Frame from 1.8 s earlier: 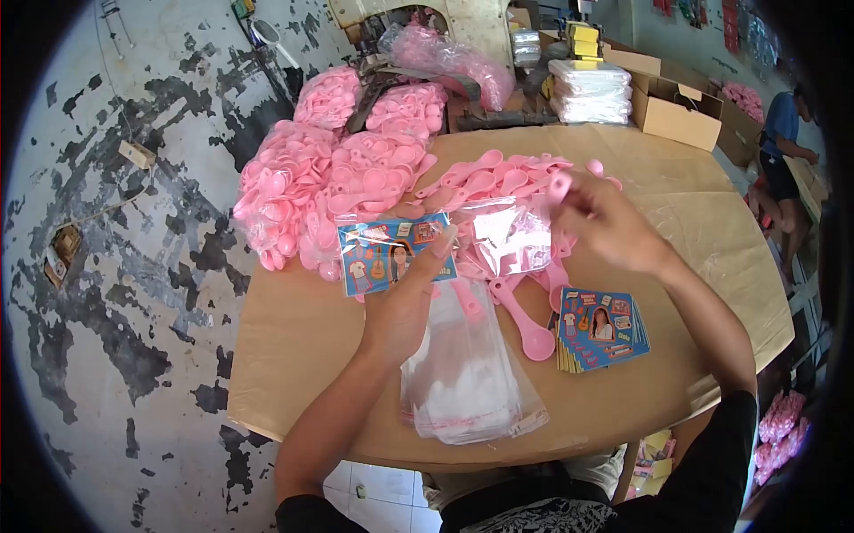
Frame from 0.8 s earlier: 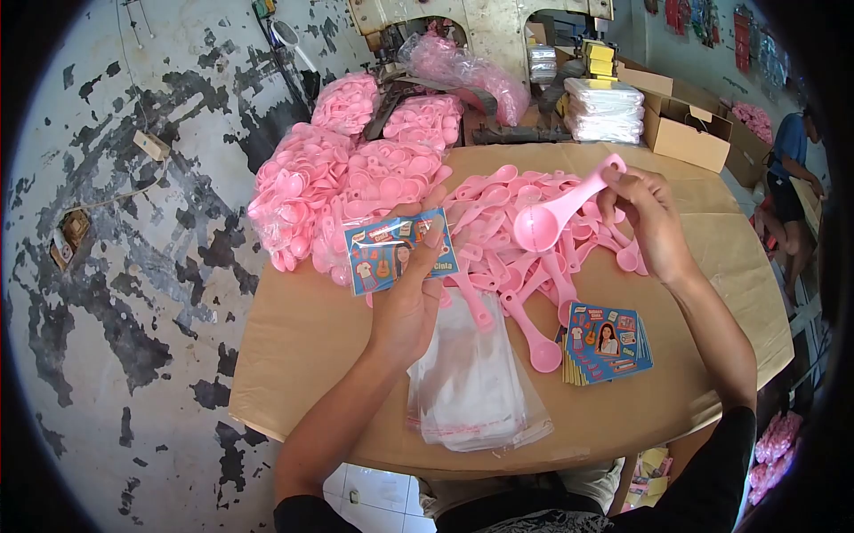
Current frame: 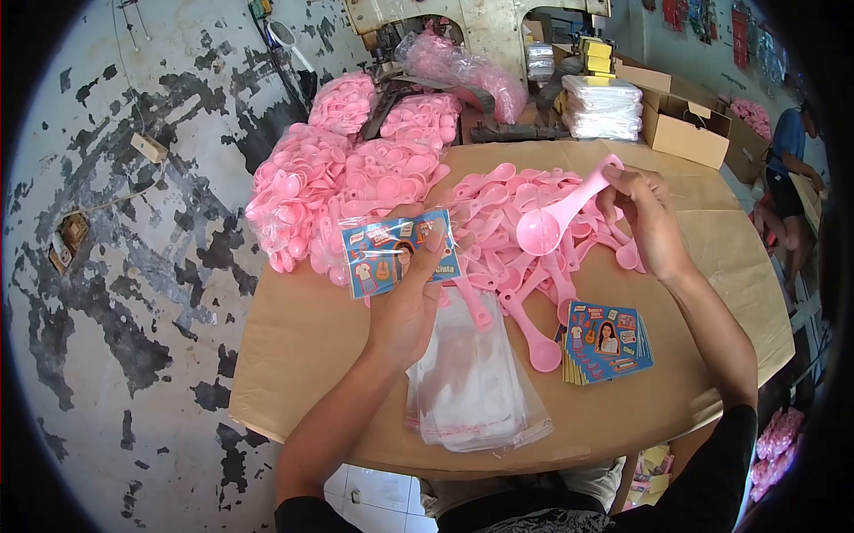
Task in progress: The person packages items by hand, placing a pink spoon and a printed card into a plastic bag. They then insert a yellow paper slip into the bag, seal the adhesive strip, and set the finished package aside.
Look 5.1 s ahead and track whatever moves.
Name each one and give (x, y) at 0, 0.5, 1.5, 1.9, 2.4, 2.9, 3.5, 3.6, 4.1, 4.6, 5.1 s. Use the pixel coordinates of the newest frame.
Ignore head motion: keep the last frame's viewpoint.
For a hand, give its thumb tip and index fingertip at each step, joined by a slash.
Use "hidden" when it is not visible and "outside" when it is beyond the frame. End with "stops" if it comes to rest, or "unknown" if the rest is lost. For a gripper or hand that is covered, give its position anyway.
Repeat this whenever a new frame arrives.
clear plastic bag: (451, 243) (451, 249) (438, 247) (440, 244) (451, 249) (456, 247) (466, 258) (470, 257) (484, 269) stops
blue printed card with yellow back: (400, 253) (401, 256) (392, 252) (395, 251) (403, 253) (407, 253) (419, 264) (419, 262) (434, 271) stops
pink plastic spoon: (568, 208) (591, 249) (578, 198) (567, 216) (549, 234) (550, 230) (550, 292) (550, 285) (548, 320) (559, 326) (565, 319)
left hand: (430, 235)/(422, 198) (429, 237)/(421, 211) (407, 226)/(409, 208) (411, 228)/(415, 212) (420, 232)/(424, 207) (427, 234)/(431, 207) (441, 272)/(443, 216) (440, 271)/(442, 216) (454, 285)/(456, 226) (463, 289)/(462, 237) (465, 294)/(459, 241)
right hand: (612, 170)/(607, 209) (585, 198)/(579, 212) (603, 164)/(595, 190) (594, 182)/(582, 201) (576, 206)/(572, 218) (578, 205)/(572, 214) (570, 255)/(554, 244) (575, 252)/(558, 243) (562, 279)/(544, 265) (561, 272)/(546, 267) (565, 271)/(553, 266)

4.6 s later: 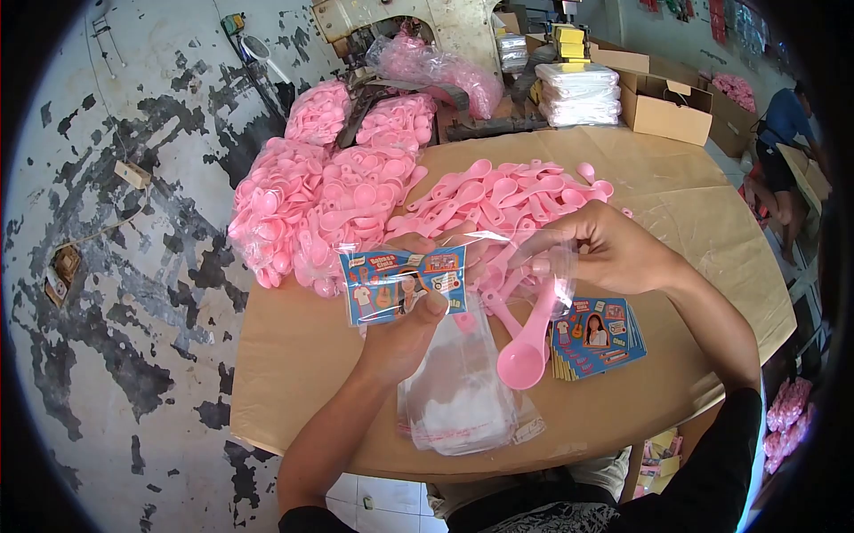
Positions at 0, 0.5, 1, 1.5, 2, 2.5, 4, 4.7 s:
clear plastic bag: (458, 277) (457, 277) (448, 292) (405, 260) (448, 270) (550, 225) (665, 262) (644, 237)
blue printed card with yellow back: (404, 284) (402, 285) (401, 302) (359, 270) (396, 280) (510, 231) (665, 304) (659, 267)
pink plastic spoon: (538, 325) (544, 318) (532, 300) (551, 203) (493, 258) (592, 209) (675, 278) (651, 247)
left hand: (430, 297)/(428, 244) (431, 302)/(425, 248) (441, 320)/(425, 293) (366, 261)/(370, 245) (427, 274)/(413, 228) (442, 274)/(446, 234) (474, 471)/(482, 456) outside
right hand: (535, 270)/(520, 266) (540, 269)/(529, 264) (535, 258)/(530, 257) (582, 168)/(582, 171) (549, 216)/(551, 240) (632, 188)/(644, 195) (674, 209)/(667, 205) (645, 199)/(638, 199)

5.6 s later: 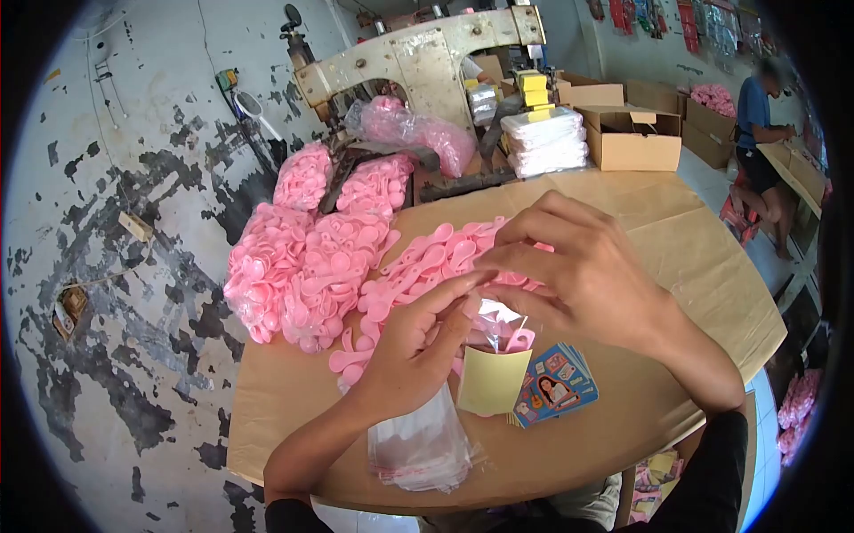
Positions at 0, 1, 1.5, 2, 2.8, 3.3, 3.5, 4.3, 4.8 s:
clear plastic bag: (495, 346) (516, 367) (538, 373) (539, 377) (533, 376) (533, 374) (528, 372) (528, 372) (513, 369)
blue printed card with yellow back: (492, 381) (511, 406) (530, 408) (532, 413) (524, 412) (523, 409) (520, 408) (520, 406) (512, 397)
pink plastic spoon: (514, 349) (534, 367) (550, 372) (550, 378) (540, 378) (542, 376) (540, 374) (540, 372) (521, 355)
thin clear adhesive liner strip: hidden (613, 265) (609, 290) (610, 280) (620, 272) (621, 272) (613, 276) stops
left hand: (473, 305)/(487, 277) (483, 325)/(504, 312) (512, 335)/(529, 330) (514, 338)/(528, 334) (505, 338)/(522, 334) (508, 336)/(524, 335) (505, 335)/(519, 330) (504, 335)/(520, 329) (494, 352)/(509, 335)
right hand: (505, 290)/(496, 266) (631, 257)/(627, 246) (618, 296)/(618, 289) (623, 276)/(611, 265) (649, 263)/(640, 249) (664, 255)/(653, 248) (660, 241)/(647, 231) (654, 229)/(646, 220) (524, 346)/(514, 333)

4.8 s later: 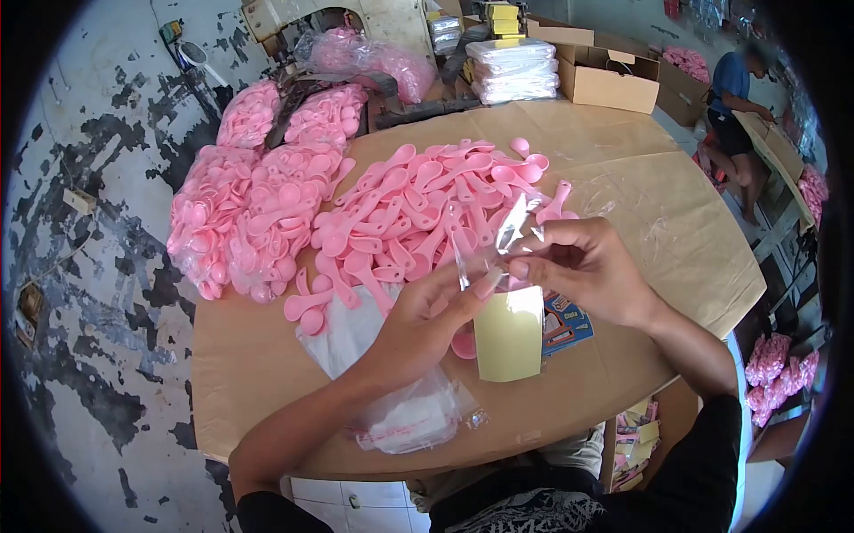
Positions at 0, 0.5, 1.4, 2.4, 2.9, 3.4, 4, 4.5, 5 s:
clear plastic bag: (507, 300) (493, 330) (498, 343) hidden hidden hidden hidden hidden hidden
blue printed card with yellow back: (508, 334) (494, 345) (499, 355) hidden hidden hidden hidden hidden hidden
pink plastic spoon: (515, 282) (502, 304) (509, 308) hidden hidden hidden hidden hidden hidden
clear plastic bag: hidden hidden (395, 374) (395, 374) (402, 378) (385, 316) (359, 326) stops
blue printed card with yellow back: (562, 320) (562, 320) (562, 320) (562, 320) (554, 314) (545, 308) (527, 275) (462, 274) (463, 282)
left hand: (484, 279)/(496, 260) (465, 297)/(484, 276) (484, 339)/(478, 317) (370, 350)/(369, 338) (372, 369)/(364, 356) (389, 269)/(412, 247) (362, 274)/(384, 267) (361, 280)/(375, 271) (352, 279)/(375, 263)
right hand: (520, 271)/(505, 256) (516, 305)/(499, 289) (545, 308)/(529, 304) (506, 372)/(506, 352) (463, 356)/(470, 343) (557, 295)/(552, 274) (543, 259)/(549, 250) (486, 290)/(481, 281) (482, 293)/(475, 283)

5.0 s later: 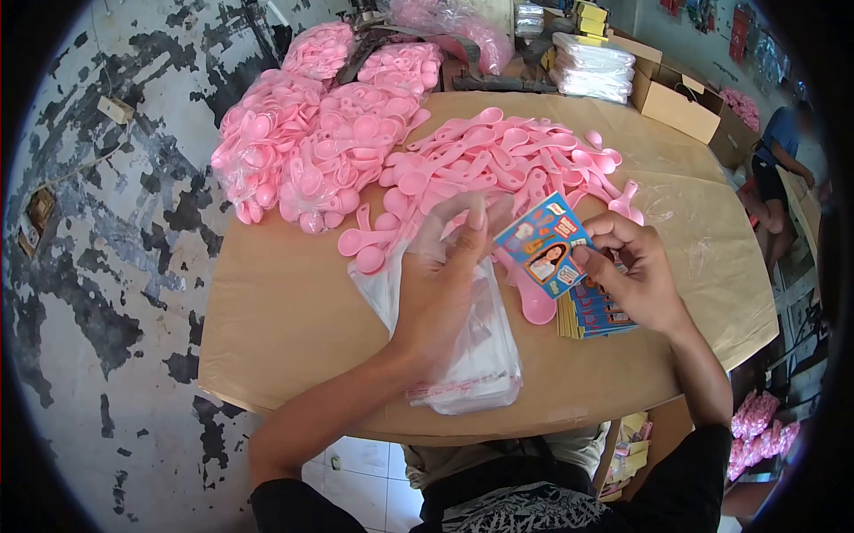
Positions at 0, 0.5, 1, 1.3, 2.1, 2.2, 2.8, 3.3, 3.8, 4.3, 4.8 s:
clear plastic bag: (456, 260) (493, 248) (474, 216) (479, 229) (423, 208) (422, 205) (458, 213) (571, 218) (593, 208) (549, 243) (535, 245)
blue printed card with yellow back: (547, 245) (535, 263) (478, 230) (468, 231) (383, 197) (379, 196) (413, 212) (550, 224) (597, 247) (553, 272) (544, 280)
pink plastic spoon: hidden hidden hidden hidden (535, 247) (542, 211) (489, 211) (595, 209) (598, 219) (544, 225) (541, 234)
left hand: (476, 207)/(488, 200) (512, 235)/(523, 240) (531, 265)/(526, 233) (428, 196)/(461, 147) (431, 195)/(414, 156) (417, 186)/(408, 151) (444, 203)/(442, 159) (461, 215)/(443, 162) (585, 280)/(577, 234) (558, 302)/(572, 254) (563, 290)/(574, 257)
right hand: (581, 254)/(574, 244) (562, 270)/(548, 260) (526, 266)/(508, 249) (521, 236)/(509, 239) (564, 220)/(546, 209) (582, 212)/(572, 192) (547, 210)/(535, 201) (631, 189)/(641, 186) (630, 178)/(641, 162) (582, 200)/(560, 165) (569, 238)/(550, 204)

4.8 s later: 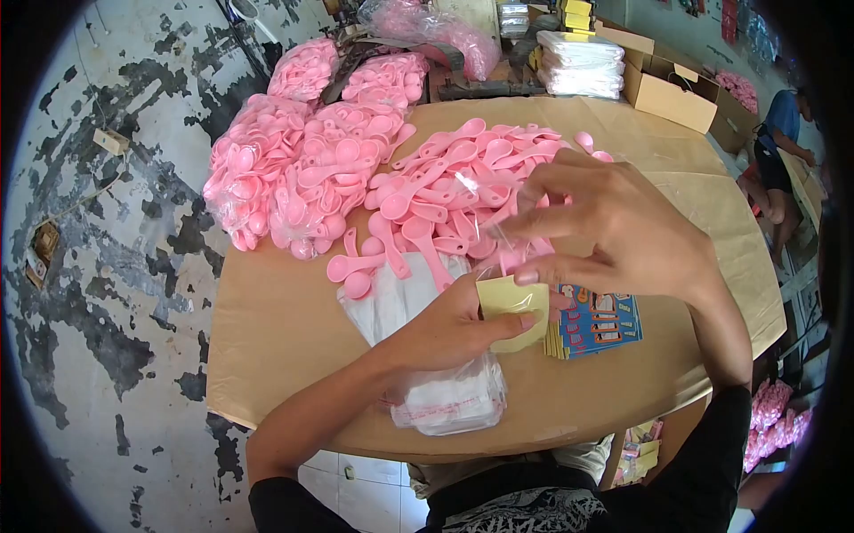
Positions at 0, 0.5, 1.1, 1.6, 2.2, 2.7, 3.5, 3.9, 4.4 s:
clear plastic bag: (507, 273) (515, 303) (525, 295) (529, 317) (530, 305) (527, 288) (522, 310) (524, 313) (528, 324)
blue printed card with yellow back: (514, 312) (521, 333) (531, 333) (531, 343) (532, 335) (527, 316) (521, 327) (524, 324) (527, 335)
pink plastic spoon: (512, 263) (519, 288) (533, 282) (539, 290) (540, 287) (537, 265) (539, 275) (540, 270) (545, 281)
left hand: (538, 317)/(553, 280) (541, 310)/(559, 266) (496, 246)/(518, 238) (498, 253)/(507, 230) (499, 253)/(518, 238) (507, 254)/(526, 258) (511, 261)/(524, 247) (506, 271)/(521, 262) (504, 289)/(505, 289)
right hand: (536, 269)/(517, 234) (535, 264)/(534, 252) (546, 200)/(532, 167) (532, 238)/(529, 222) (600, 128)/(592, 129) (682, 124)/(670, 100) (556, 267)/(541, 248) (579, 275)/(556, 271) (591, 282)/(570, 291)

